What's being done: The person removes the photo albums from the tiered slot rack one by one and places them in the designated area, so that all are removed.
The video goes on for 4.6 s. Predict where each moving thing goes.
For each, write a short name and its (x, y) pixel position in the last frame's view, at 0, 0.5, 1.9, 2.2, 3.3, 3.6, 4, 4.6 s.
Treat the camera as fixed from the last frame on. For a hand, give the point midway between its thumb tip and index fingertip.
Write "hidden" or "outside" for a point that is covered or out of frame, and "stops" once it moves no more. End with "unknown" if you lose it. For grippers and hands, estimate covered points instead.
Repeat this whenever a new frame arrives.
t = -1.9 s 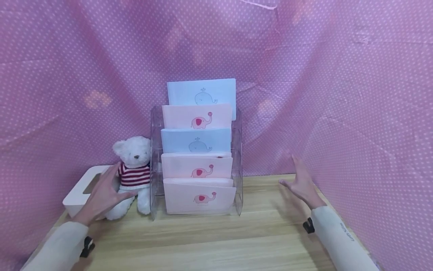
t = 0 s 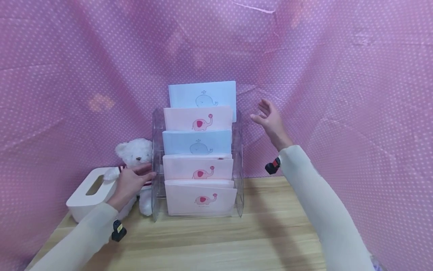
light blue whale photo album: (202, 98) (202, 98) (203, 98) (202, 99) (208, 92) (213, 85) (222, 80) (238, 79)
right hand: (254, 108) (242, 96) (220, 95) (222, 94) (229, 83) (234, 77) (244, 73) (262, 73)

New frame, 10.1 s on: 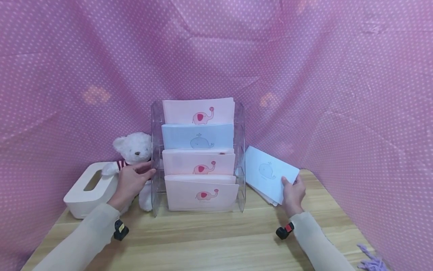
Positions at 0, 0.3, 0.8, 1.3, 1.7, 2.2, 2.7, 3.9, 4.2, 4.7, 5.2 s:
light blue whale photo album: (269, 174) (269, 176) (268, 178) (267, 183) (264, 187) (260, 189) stops
right hand: (284, 174) (285, 177) (284, 180) (282, 186) (278, 192) (272, 197) (272, 197) (271, 195) (273, 190) (275, 166) (275, 141)

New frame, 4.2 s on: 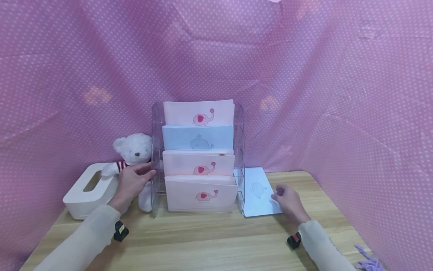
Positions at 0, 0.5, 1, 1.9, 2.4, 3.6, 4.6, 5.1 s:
right hand: (271, 190) (273, 167) (273, 142) (261, 107) (244, 98) (214, 102) stops

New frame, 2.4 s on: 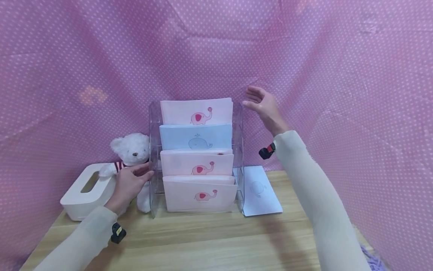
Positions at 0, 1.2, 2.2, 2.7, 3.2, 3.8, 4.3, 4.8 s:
pink elephant photo album: (197, 113) (196, 113) (196, 113) (197, 113) (200, 112) (208, 102) (215, 95) (220, 93)
right hand: (242, 96) (212, 101) (213, 105) (213, 103) (217, 101) (229, 90) (238, 86) (244, 85)

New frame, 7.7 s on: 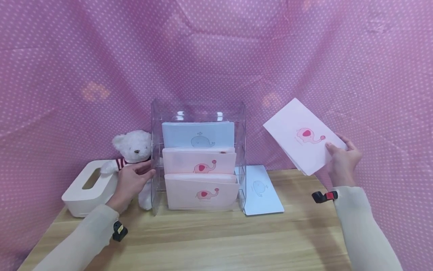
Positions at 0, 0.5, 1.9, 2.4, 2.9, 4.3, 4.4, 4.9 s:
pink elephant photo album: (304, 135) (302, 152) (297, 176) (295, 182) (293, 185) (290, 186) stops
right hand: (325, 137) (320, 154) (313, 177) (312, 183) (311, 189) (305, 188) (306, 184) (299, 150)

